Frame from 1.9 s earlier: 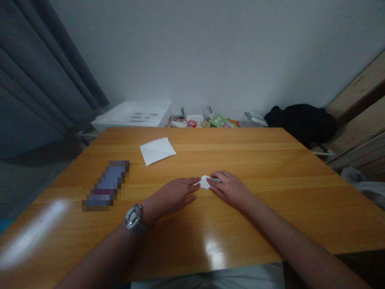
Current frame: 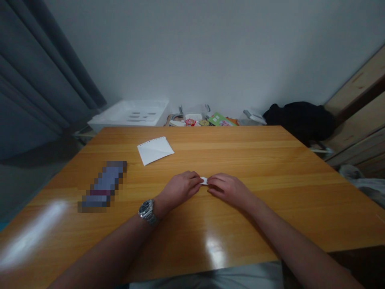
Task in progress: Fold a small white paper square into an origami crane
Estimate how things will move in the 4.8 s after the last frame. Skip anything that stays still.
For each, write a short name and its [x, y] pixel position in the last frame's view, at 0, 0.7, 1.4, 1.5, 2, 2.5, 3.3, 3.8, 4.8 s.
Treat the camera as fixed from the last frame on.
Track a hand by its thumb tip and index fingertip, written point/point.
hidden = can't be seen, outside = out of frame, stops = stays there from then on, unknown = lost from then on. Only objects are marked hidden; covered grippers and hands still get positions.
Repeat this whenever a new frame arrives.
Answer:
right hand: [209, 189]/[207, 186] [212, 178]/[207, 177] [211, 189]/[209, 188] [211, 188]/[209, 190] [210, 187]/[209, 189] [211, 183]/[210, 184] [212, 186]/[208, 186] [212, 190]/[206, 182] [215, 189]/[207, 183]

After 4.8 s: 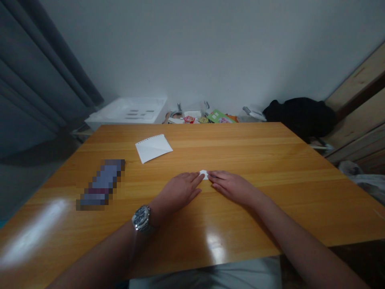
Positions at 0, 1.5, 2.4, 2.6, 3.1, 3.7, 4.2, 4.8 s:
left hand: [200, 190]/[205, 178] [199, 185]/[202, 173] [199, 186]/[202, 177] [199, 185]/[202, 178] [201, 184]/[200, 182] [202, 183]/[202, 182] [201, 180]/[201, 180] [200, 178]/[200, 180]
right hand: [214, 186]/[206, 180] [211, 186]/[203, 181] [211, 187]/[204, 182] [210, 186]/[204, 182] [205, 183]/[203, 183] [206, 184]/[204, 184] [205, 181]/[205, 181] [206, 181]/[205, 183]

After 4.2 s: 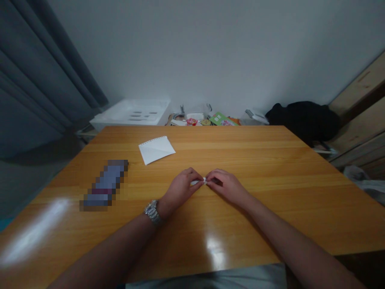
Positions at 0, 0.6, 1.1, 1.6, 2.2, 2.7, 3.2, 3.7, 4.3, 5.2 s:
left hand: [204, 182]/[204, 183] [202, 180]/[202, 182] [202, 185]/[203, 183] [202, 183]/[202, 181] [200, 186]/[204, 178] [196, 191]/[201, 180] [198, 193]/[201, 179] [200, 181]/[199, 181] [199, 180]/[198, 180] [197, 185]/[201, 181]
right hand: [208, 183]/[207, 184] [208, 184]/[207, 185] [209, 185]/[207, 186] [210, 184]/[207, 183] [208, 190]/[203, 178] [213, 188]/[205, 180] [212, 187]/[205, 180] [211, 187]/[203, 180] [211, 186]/[203, 180] [215, 187]/[206, 178]

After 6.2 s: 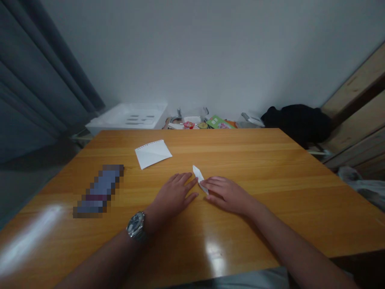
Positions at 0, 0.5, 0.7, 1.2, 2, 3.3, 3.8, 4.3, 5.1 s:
small folded white origami paper: [200, 180] [200, 185] [200, 185] [203, 185] [203, 188] [203, 184] stops
left hand: [197, 194]/[198, 181] [192, 189]/[200, 179] [191, 188]/[201, 180] [200, 189]/[201, 188] [200, 187]/[202, 187] [200, 185]/[200, 186] stops
right hand: [207, 199]/[200, 187] [210, 188]/[202, 182] [210, 191]/[202, 184] [208, 191]/[203, 190] [205, 186]/[204, 185] [209, 184]/[208, 184] [212, 184]/[210, 182] [211, 184]/[210, 185] [209, 184]/[208, 185]

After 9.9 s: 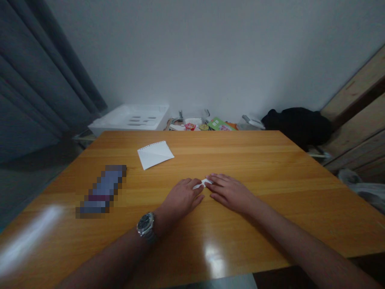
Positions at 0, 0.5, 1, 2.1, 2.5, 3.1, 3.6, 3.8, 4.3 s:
left hand: [203, 197]/[204, 190] [203, 198]/[205, 189] [205, 201]/[207, 186] [196, 194]/[193, 194] [208, 203]/[209, 188] [201, 196]/[206, 184] [204, 199]/[205, 185] [202, 198]/[206, 185] [200, 191]/[205, 184]
right hand: [212, 196]/[204, 185] [223, 186]/[217, 178] [210, 196]/[205, 179] [209, 196]/[206, 179] [210, 193]/[209, 184] [212, 188]/[205, 179] [209, 190]/[202, 183] [210, 189]/[202, 184] [209, 190]/[204, 190]

